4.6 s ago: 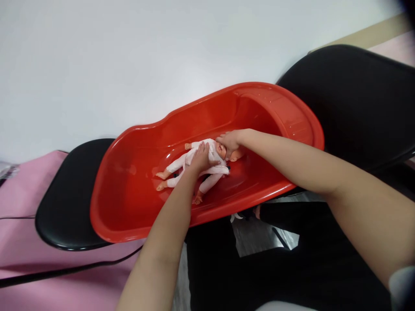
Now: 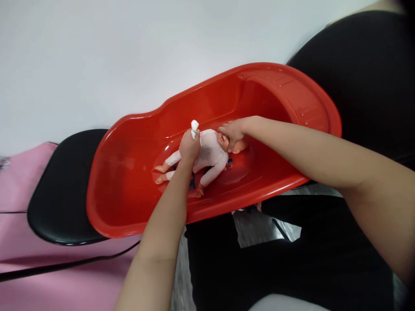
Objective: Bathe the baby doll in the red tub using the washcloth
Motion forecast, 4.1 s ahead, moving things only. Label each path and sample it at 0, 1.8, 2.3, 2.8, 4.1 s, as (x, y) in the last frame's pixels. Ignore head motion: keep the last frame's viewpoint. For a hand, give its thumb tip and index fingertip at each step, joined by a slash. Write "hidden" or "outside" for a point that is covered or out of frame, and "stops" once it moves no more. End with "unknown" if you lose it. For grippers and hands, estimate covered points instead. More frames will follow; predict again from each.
white washcloth: (195, 129) (210, 139) (201, 140) (192, 142) (191, 144)
left hand: (198, 129)/(198, 135) (213, 139)/(213, 135) unknown

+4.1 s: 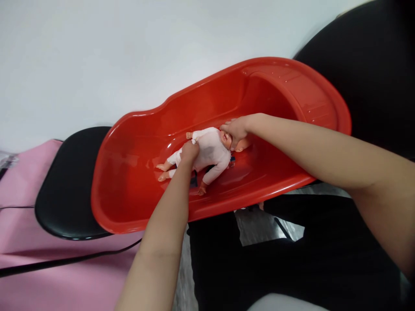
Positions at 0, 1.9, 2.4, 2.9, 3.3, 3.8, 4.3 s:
white washcloth: (193, 142) (213, 129) (208, 137) (201, 137) (196, 136) (196, 133) (199, 131)
left hand: (197, 138)/(197, 142) (215, 131)/(217, 133) (210, 140)/(208, 132) unknown

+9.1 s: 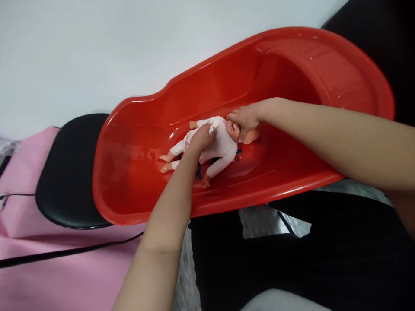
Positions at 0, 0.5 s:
white washcloth: (213, 127) (203, 130)
left hand: (214, 130)/(214, 127) (208, 131)/(206, 132)

